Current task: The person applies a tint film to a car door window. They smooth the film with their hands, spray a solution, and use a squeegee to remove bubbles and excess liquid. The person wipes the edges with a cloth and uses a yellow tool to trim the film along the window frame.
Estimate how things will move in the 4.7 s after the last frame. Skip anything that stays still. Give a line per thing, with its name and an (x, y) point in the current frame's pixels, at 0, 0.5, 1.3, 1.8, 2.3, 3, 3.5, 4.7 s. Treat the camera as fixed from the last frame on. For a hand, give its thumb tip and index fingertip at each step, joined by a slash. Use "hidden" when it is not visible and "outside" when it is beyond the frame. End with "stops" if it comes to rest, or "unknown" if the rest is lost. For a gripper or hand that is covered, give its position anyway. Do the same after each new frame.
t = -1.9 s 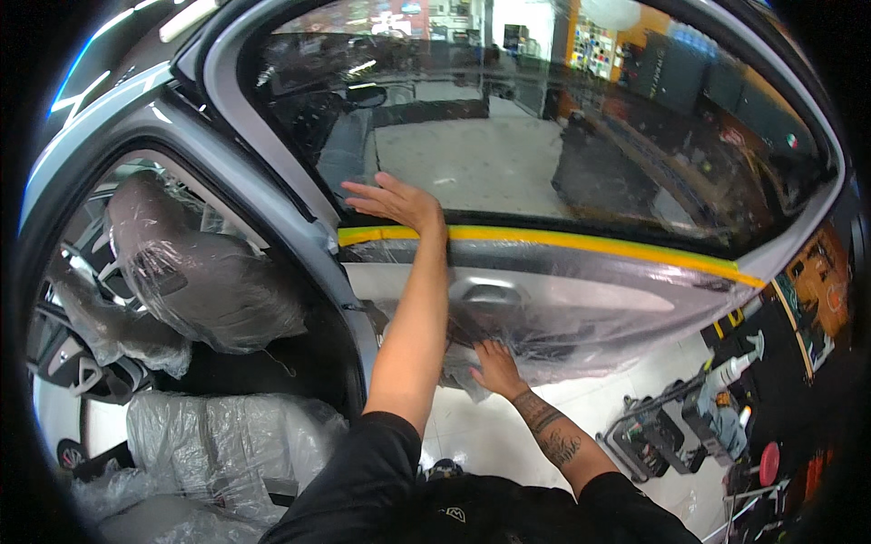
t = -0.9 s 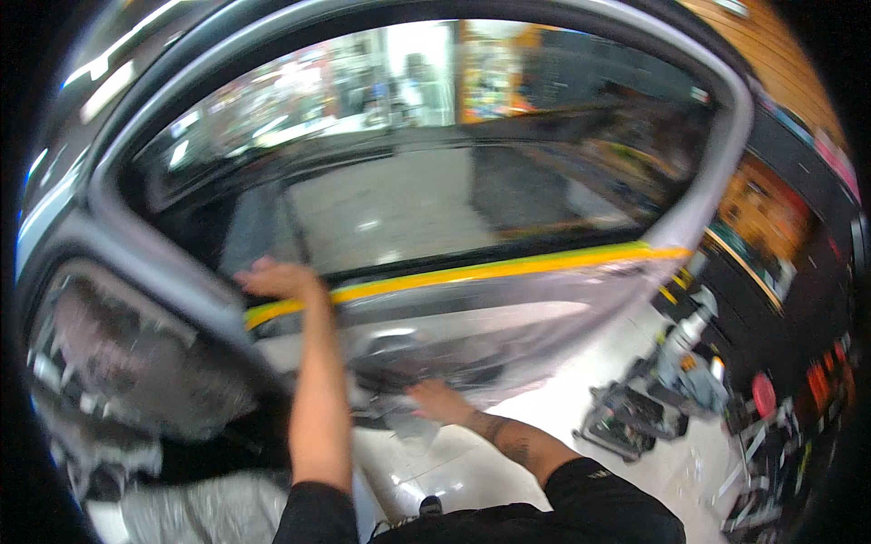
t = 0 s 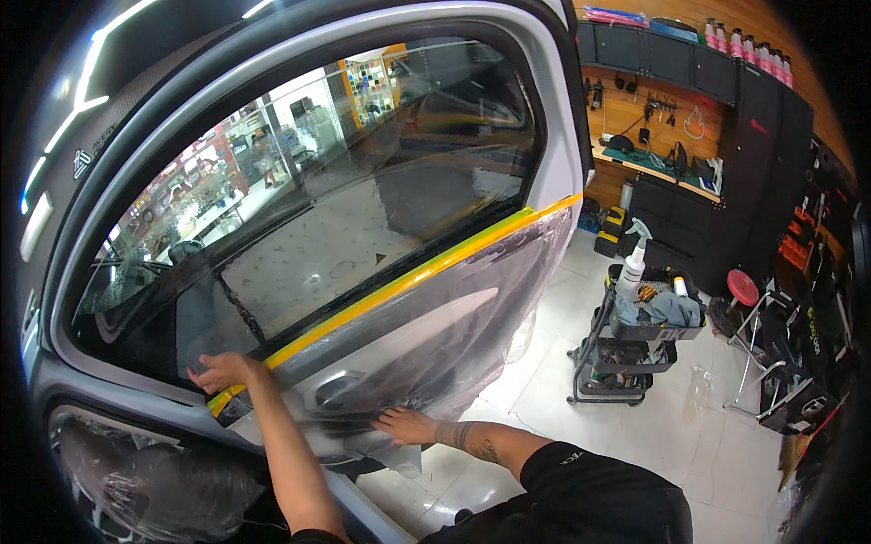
white spray bottle: (631, 272) (631, 272) (637, 267) (632, 275) (732, 215) (718, 311) (651, 291) (643, 282)
dark window tint film: (333, 231) (315, 269) (331, 252) stops
left hand: (201, 359)/(190, 370) (216, 360)/(197, 366) (272, 421)/(281, 416) (338, 432)/(350, 426) (291, 480)/(304, 464) (364, 431)/(362, 429) (392, 461)/(360, 438) (396, 431)/(379, 425)
right hand: (393, 446)/(374, 423) (386, 452)/(368, 431) (645, 286)/(651, 285) (631, 243)/(639, 239) (678, 170)/(649, 117) (720, 194)/(673, 122) (656, 261)/(660, 264) (530, 256)/(530, 230)

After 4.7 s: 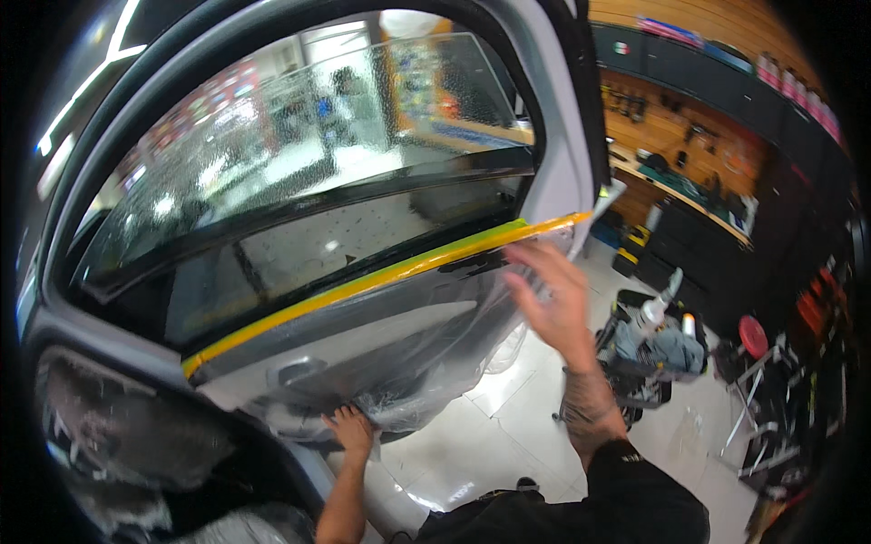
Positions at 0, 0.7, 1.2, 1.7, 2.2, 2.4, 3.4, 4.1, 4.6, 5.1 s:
dark window tint film: (333, 238) (333, 238) (333, 238) (333, 238) (242, 220) (228, 217) (336, 182) (324, 184) (274, 216) (258, 218)
left hand: (364, 418)/(350, 408) (385, 427)/(357, 398) (228, 350)/(221, 342) (117, 288)/(83, 302) (188, 313)/(171, 328) (181, 311)/(173, 326) (159, 313)/(163, 328) (163, 322)/(163, 336) (175, 303)/(151, 322) (160, 300)/(145, 319)
right hand: (509, 278)/(513, 249) (392, 203)/(399, 157) (276, 233)/(254, 207) (177, 291)/(131, 264) (126, 307)/(114, 298) (119, 295)/(98, 290) (390, 238)/(497, 182) (386, 237)/(497, 189) (437, 196)/(536, 169) (439, 170)/(517, 130)

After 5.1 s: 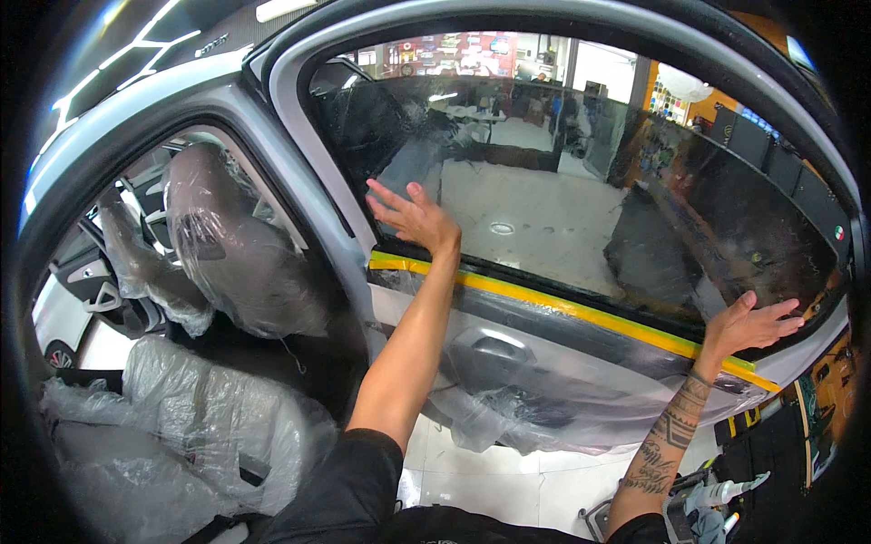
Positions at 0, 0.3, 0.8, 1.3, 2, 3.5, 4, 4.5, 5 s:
dark window tint film: (558, 190) (561, 187) (574, 193) (590, 195) (568, 217) (513, 165) (512, 164) (516, 165) (594, 196)
left hand: (410, 183)/(369, 184) (410, 191)/(371, 191) (405, 144)/(345, 127) (345, 99)/(312, 113) (382, 108)/(341, 115) (478, 239)/(417, 200) (462, 242)/(408, 204) stops
right hand: (751, 293)/(797, 302) (751, 291)/(799, 300) (753, 293)/(802, 302) (749, 288)/(800, 300) (744, 277)/(792, 277) (372, 180)/(342, 137) (368, 179)/(344, 141) (367, 175)/(342, 142) (354, 152)/(341, 131)

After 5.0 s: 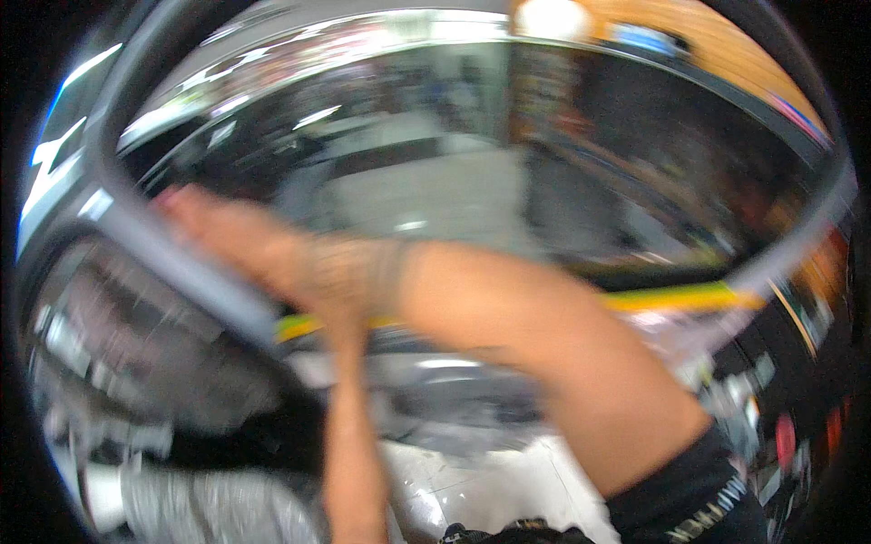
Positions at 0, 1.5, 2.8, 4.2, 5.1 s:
dark window tint film: (476, 163) hidden (487, 166) (494, 163) (506, 172)
right hand: (183, 232)/(165, 212) (659, 220)/(664, 180) (650, 220)/(638, 184) (562, 248)/(712, 191) (581, 237)/(723, 196)

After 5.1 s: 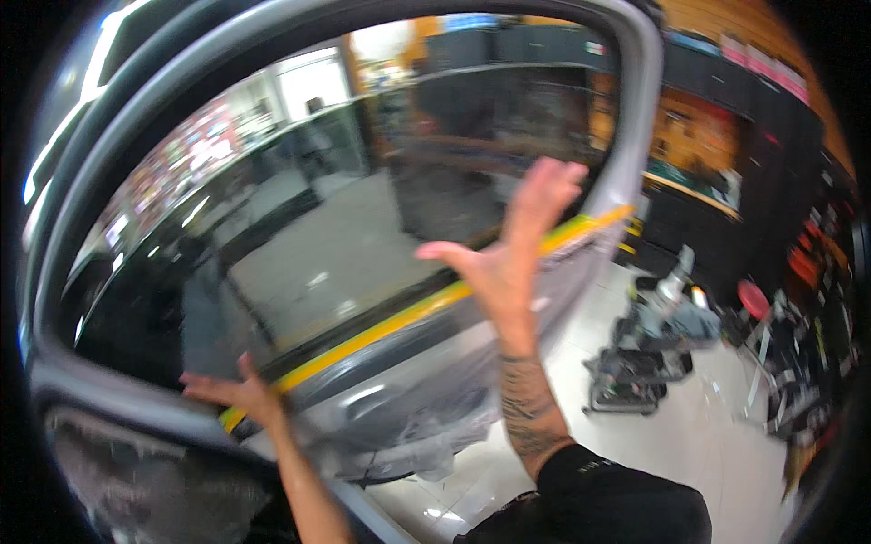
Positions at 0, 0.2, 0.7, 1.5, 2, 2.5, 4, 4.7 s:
dark window tint film: (354, 218) (338, 224) (317, 217) (310, 209) (312, 199) (353, 208) (335, 213) (335, 213)
left hand: (244, 350)/(187, 373) (259, 348)/(205, 359) (263, 343)/(210, 352) (262, 341)/(208, 352) (266, 341)/(211, 351) (246, 354)/(205, 362) (593, 150)/(571, 112) (168, 375)/(181, 403)
right hand: (428, 245)/(540, 153) (337, 367)/(316, 323) (272, 366)/(234, 362) (261, 367)/(211, 371) (227, 345)/(179, 352) (356, 366)/(315, 365) (677, 279)/(692, 271) (707, 296)/(709, 266)

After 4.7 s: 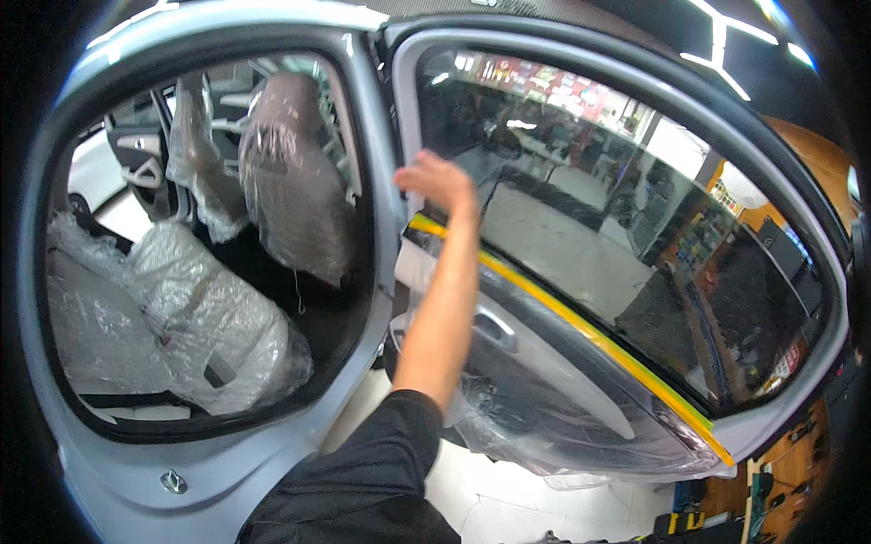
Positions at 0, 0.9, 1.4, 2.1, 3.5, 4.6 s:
white spray bottle: hidden hidden hidden outside outside (447, 452)
left hand: (422, 152)/(399, 172) (441, 132)/(397, 124) (457, 116)/(414, 110) (631, 313)/(667, 277) (697, 419)/(744, 425) (398, 456)/(405, 448)
right hand: outside outside outside outside outside (459, 430)/(457, 403)

